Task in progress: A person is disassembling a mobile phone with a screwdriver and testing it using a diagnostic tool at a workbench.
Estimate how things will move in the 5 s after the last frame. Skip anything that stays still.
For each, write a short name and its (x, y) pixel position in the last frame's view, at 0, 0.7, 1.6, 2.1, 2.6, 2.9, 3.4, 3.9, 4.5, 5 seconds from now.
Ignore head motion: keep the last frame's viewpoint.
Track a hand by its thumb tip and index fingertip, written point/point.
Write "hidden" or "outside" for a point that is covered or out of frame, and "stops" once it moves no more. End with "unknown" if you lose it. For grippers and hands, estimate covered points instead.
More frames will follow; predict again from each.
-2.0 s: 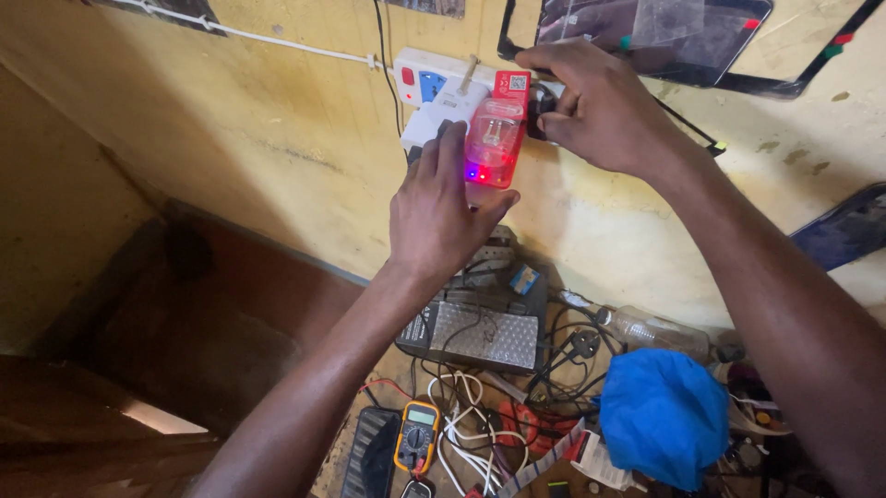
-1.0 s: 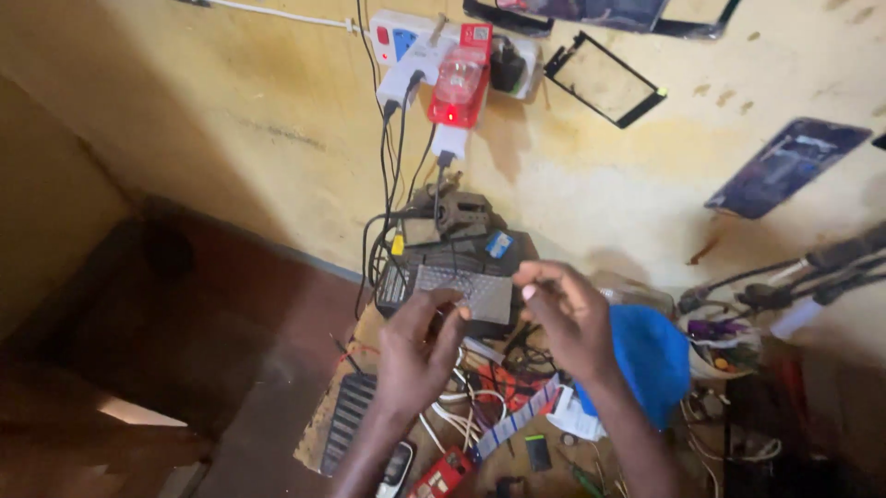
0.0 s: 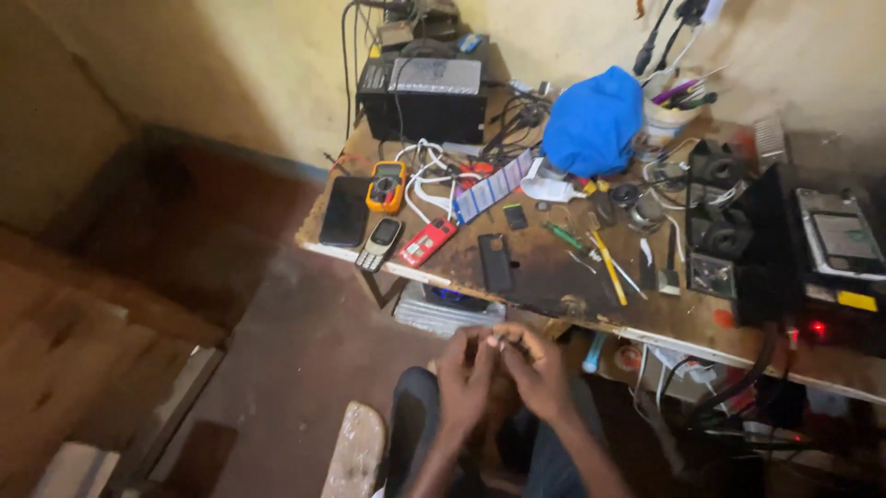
red mobile phone: (428, 242) (428, 242) (453, 332) (455, 354) (500, 388) (502, 381) (511, 396) (514, 416) stops
green screwdriver: (563, 235) (563, 235) (563, 235) (563, 235) (563, 235) (563, 235) (620, 387) (580, 488) outside hidden
left hand: (487, 340)/(493, 337) (465, 348)/(461, 355) (457, 348)/(441, 334) (457, 366)/(434, 342) (509, 406)/(482, 373) (511, 400)/(482, 372) (531, 407)/(514, 385) (492, 385)/(542, 395) stops
right hand: (499, 342)/(494, 335) (532, 355)/(531, 339) (539, 366)/(549, 370) (552, 383)/(557, 399) (545, 383)/(554, 401) (594, 362)/(593, 348) (611, 357)/(622, 349) (620, 442)/(635, 443) (590, 460)/(603, 440) (540, 453)/(534, 430)

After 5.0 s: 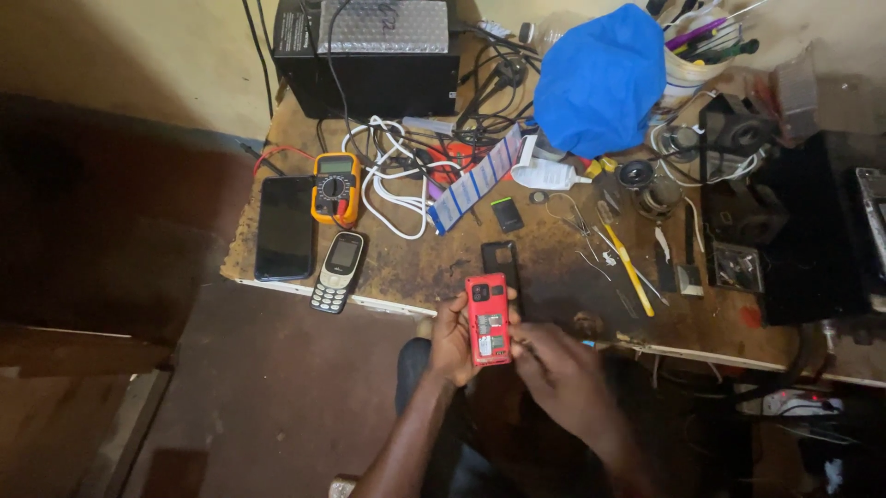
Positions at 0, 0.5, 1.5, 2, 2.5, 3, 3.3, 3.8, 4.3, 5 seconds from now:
red mobile phone: (489, 320) (478, 306) (477, 308) (481, 308) (478, 309) (473, 308) (469, 306) stops
green screwdriver: hidden hidden hidden (523, 334) (515, 317) (510, 317) (510, 319) hidden hidden hidden
left hand: (462, 294)/(513, 295) (455, 285)/(497, 282) (450, 285)/(496, 283) (454, 285)/(500, 283) (455, 287)/(485, 286) (452, 282)/(479, 285) (447, 280)/(475, 283) (437, 288)/(479, 275) stops
right hand: (518, 351)/(510, 329) (491, 328)/(485, 308) (485, 336)/(483, 318) (503, 329)/(505, 317) (486, 321)/(507, 314) (486, 318)/(503, 310) (482, 321)/(499, 308) (485, 330)/(475, 308) stops

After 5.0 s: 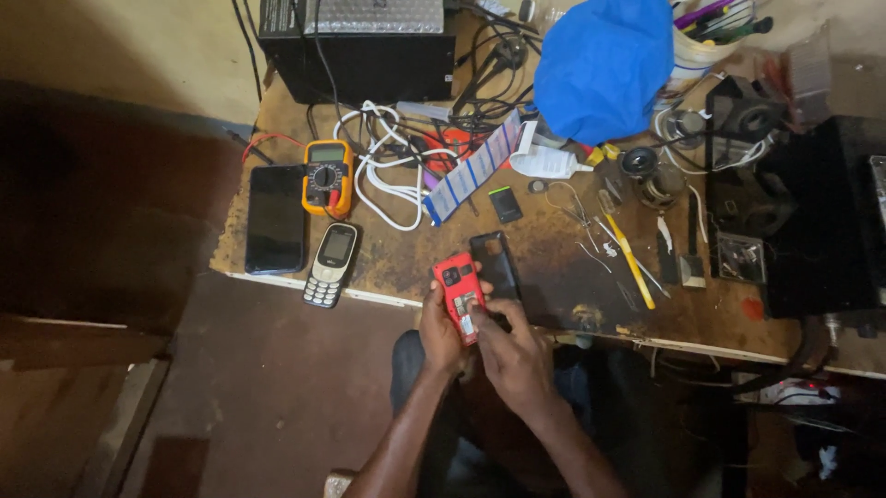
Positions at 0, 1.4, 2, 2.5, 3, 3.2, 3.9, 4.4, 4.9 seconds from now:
red mobile phone: (461, 296) (444, 290) (461, 301) (471, 303) (472, 305) (473, 306) (477, 308) (485, 315) (515, 344)
green screwdriver: hidden hidden (584, 312) (511, 296) (508, 292) (505, 292) (504, 287) (509, 286) (537, 303)
left hand: (432, 283)/(476, 268) (411, 276)/(455, 255) (424, 279)/(464, 248) (442, 283)/(475, 250) (443, 284)/(473, 255) (445, 284)/(478, 252) (449, 283)/(478, 255) (457, 284)/(486, 261) (492, 308)/(520, 291)
right hand: (483, 329)/(471, 302) (511, 293)/(510, 279) (617, 289)/(610, 282) (510, 309)/(527, 293) (509, 307)/(522, 288) (506, 309)/(518, 288) (506, 287)/(514, 280) (497, 279)/(511, 283) (531, 307)/(542, 297)

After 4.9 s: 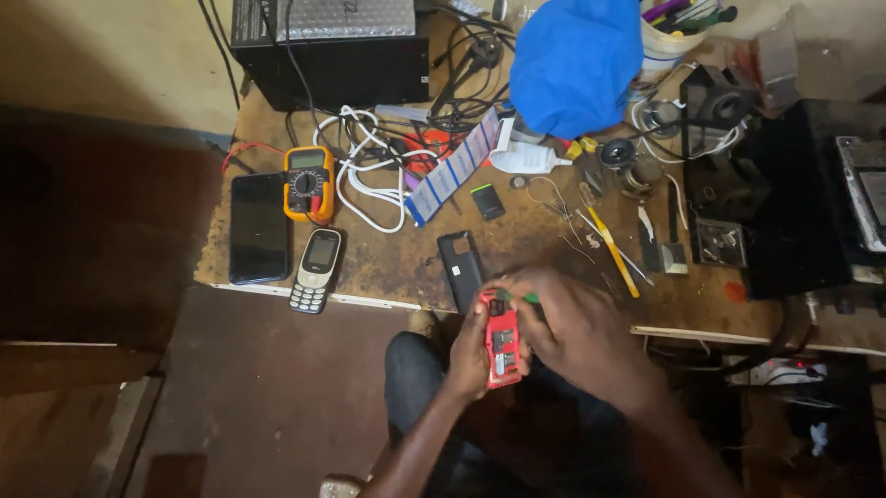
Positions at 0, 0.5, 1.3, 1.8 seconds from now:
red mobile phone: (501, 339) (493, 331) (481, 331) (479, 329)
green screwdriver: (515, 296) (511, 282) (482, 283) (490, 290)
left hand: (477, 304)/(504, 287) (464, 300)/(495, 287) (443, 293)/(475, 289) (444, 289)/(482, 283)
right hand: (509, 300)/(519, 289) (503, 281)/(515, 276) (469, 290)/(469, 268) (498, 305)/(485, 288)

